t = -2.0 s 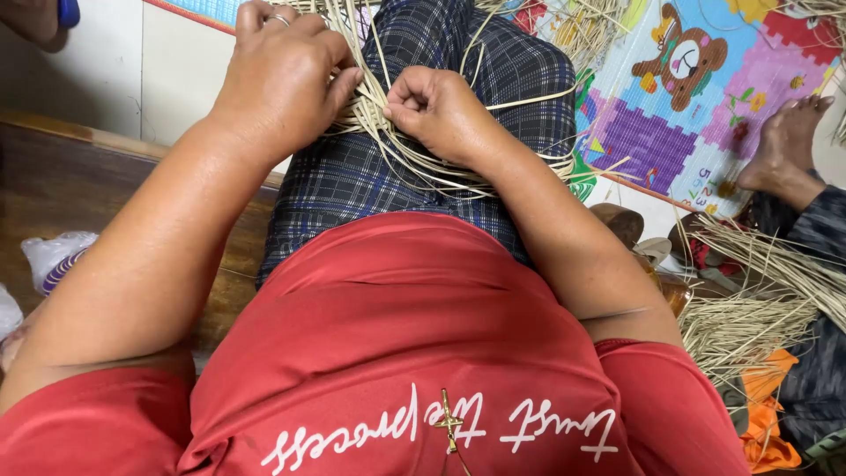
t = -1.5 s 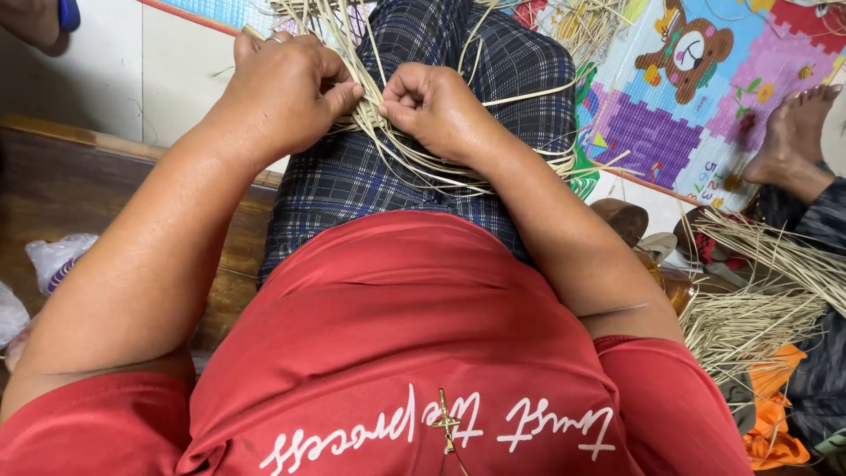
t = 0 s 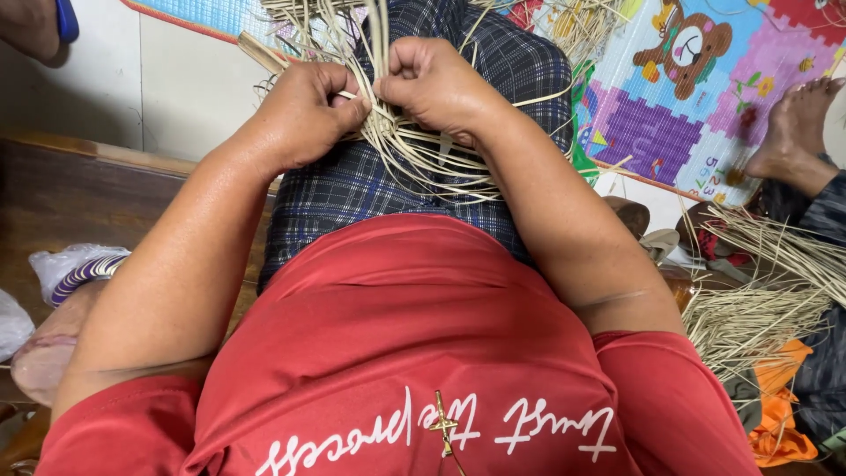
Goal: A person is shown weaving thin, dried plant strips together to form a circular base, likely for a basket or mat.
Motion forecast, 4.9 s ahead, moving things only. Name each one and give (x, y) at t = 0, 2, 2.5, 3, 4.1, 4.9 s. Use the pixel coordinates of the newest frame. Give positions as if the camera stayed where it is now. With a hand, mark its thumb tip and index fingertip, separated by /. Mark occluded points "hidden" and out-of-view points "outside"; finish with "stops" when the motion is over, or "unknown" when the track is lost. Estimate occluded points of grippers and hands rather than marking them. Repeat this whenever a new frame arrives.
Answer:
woven base of dried plant strips: (378, 119) (388, 136) (387, 111) (416, 48) (370, 114) (381, 104)
left hand: (358, 111)/(358, 116) (372, 135)/(370, 134) (366, 104)/(377, 96) (395, 39)/(400, 35) (352, 118)/(350, 108) (365, 105)/(367, 110)

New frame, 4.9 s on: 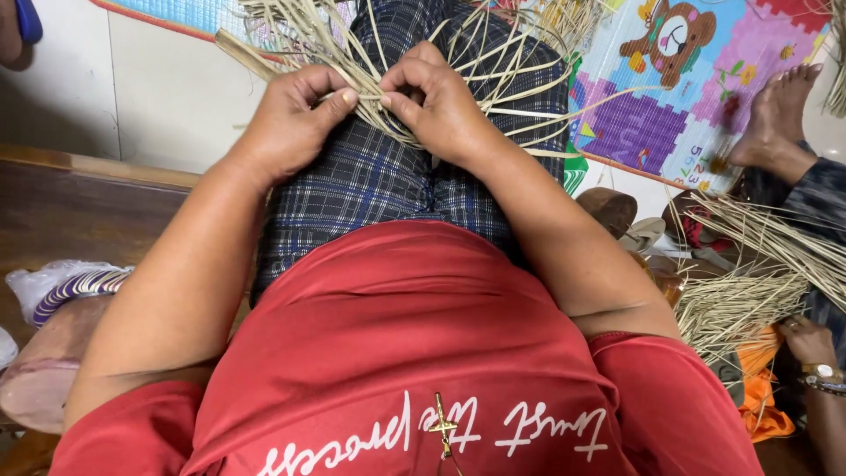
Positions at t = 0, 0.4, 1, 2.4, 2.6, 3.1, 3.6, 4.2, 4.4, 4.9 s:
woven base of dried plant strips: (370, 98) (366, 96) (365, 94) (363, 95) (365, 97) (366, 96) (370, 96) (368, 98) (365, 96) (355, 88)
left hand: (354, 98)/(356, 104) (341, 91)/(337, 93) (342, 86)/(339, 88) (337, 96)/(342, 94) (347, 99)/(345, 93) (348, 99)/(351, 98) (354, 102)/(357, 101) (353, 99)/(356, 101) (351, 97)/(353, 98) (350, 100)/(346, 109)
right hand: (387, 100)/(384, 93) (384, 100)/(384, 97) (384, 99)/(383, 96) (382, 97)/(383, 100) (381, 97)/(383, 98) (381, 95)/(383, 96) (386, 94)/(388, 95) (390, 119)/(372, 100) (373, 94)/(354, 84) (345, 81)/(348, 80)

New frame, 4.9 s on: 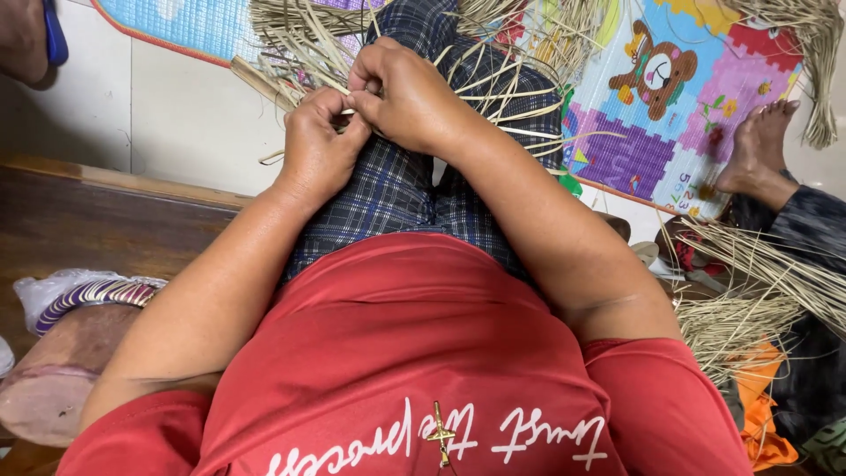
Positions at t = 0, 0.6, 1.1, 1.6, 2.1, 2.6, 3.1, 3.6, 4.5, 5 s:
woven base of dried plant strips: (368, 106) (381, 111) (390, 104) (391, 108) (393, 109) (388, 109) stops
left hand: (362, 117)/(358, 125) (359, 111)/(363, 111) (363, 111)/(366, 107) (362, 109)/(364, 108) (360, 108)/(363, 111) (359, 108)/(361, 113) (368, 105)/(371, 111) stops
right hand: (359, 99)/(362, 98) (400, 139)/(405, 133) (378, 152)/(388, 152) (374, 146)/(383, 151) (424, 117)/(423, 78) (429, 136)/(417, 137) (423, 132)/(399, 129) (419, 135)/(400, 127) (402, 122)/(401, 122) (401, 119)/(406, 122)

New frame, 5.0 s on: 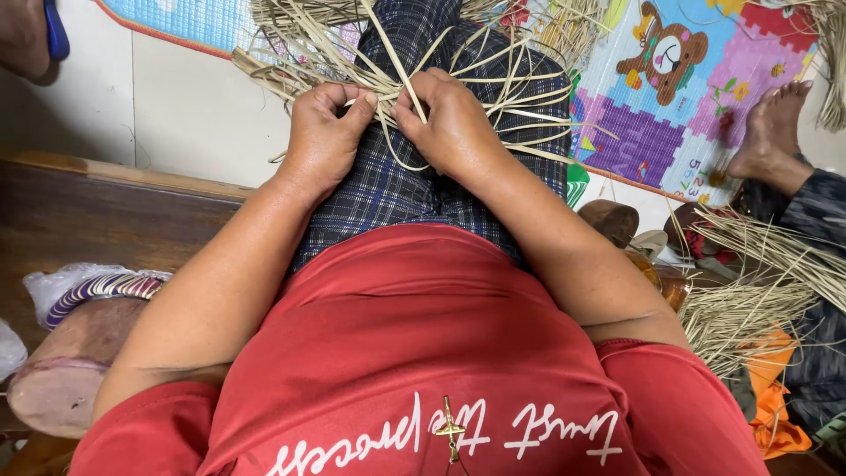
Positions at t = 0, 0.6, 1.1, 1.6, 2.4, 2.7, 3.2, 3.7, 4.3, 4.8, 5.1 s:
right hand: (403, 113)/(408, 116) (409, 120)/(402, 114) (400, 126)/(392, 129) (395, 121)/(399, 117) (394, 115)/(397, 119) (390, 124)/(388, 114) (395, 124)/(394, 118) (406, 118)/(399, 117) (389, 110)/(376, 106) (396, 102)/(385, 87) (380, 86)/(382, 85)

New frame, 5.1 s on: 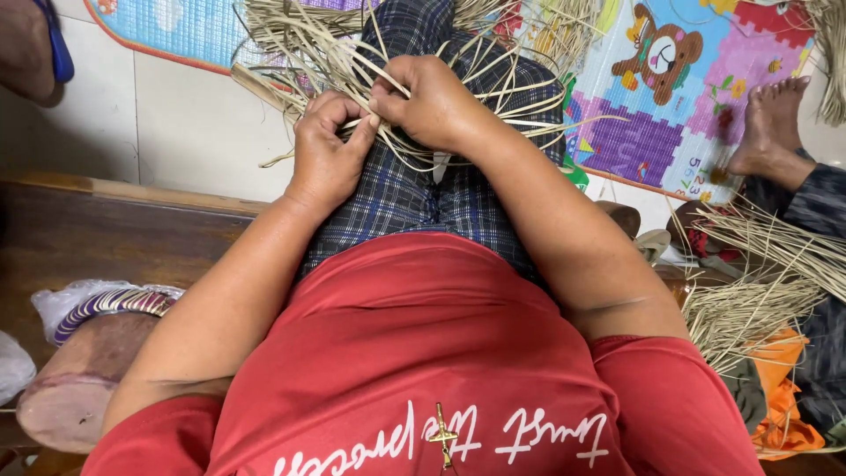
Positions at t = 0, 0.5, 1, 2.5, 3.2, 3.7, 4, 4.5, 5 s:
right hand: (377, 102)/(378, 101) (388, 94)/(370, 90) (397, 104)/(379, 100) (385, 115)/(378, 100) (379, 109)/(381, 103) (384, 168)/(384, 164) (381, 163)/(380, 159) (399, 102)/(399, 93) (379, 66)/(380, 63)

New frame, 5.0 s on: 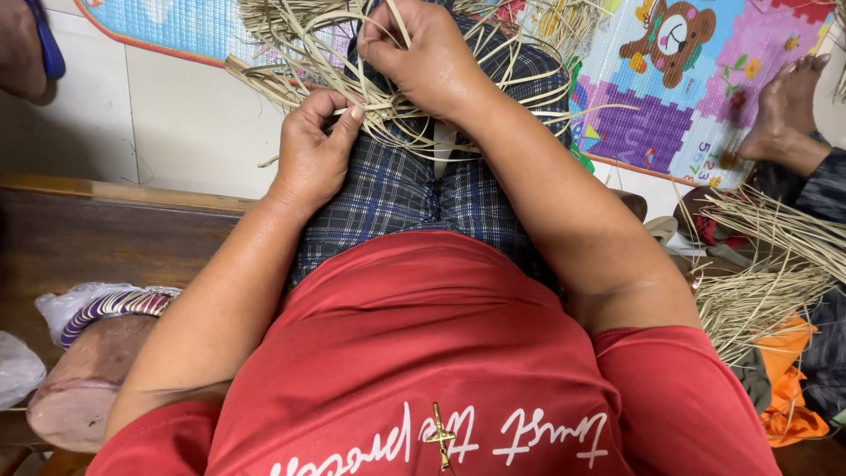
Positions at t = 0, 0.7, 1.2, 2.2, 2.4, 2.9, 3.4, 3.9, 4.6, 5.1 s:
right hand: (365, 52)/(366, 49) (400, 100)/(389, 98) (392, 92)/(378, 91) (382, 157)/(377, 149) (379, 153)/(376, 148) (404, 118)/(405, 111) (395, 125)/(401, 122) (397, 109)/(398, 103) (384, 43)/(386, 34) (370, 108)/(369, 100)

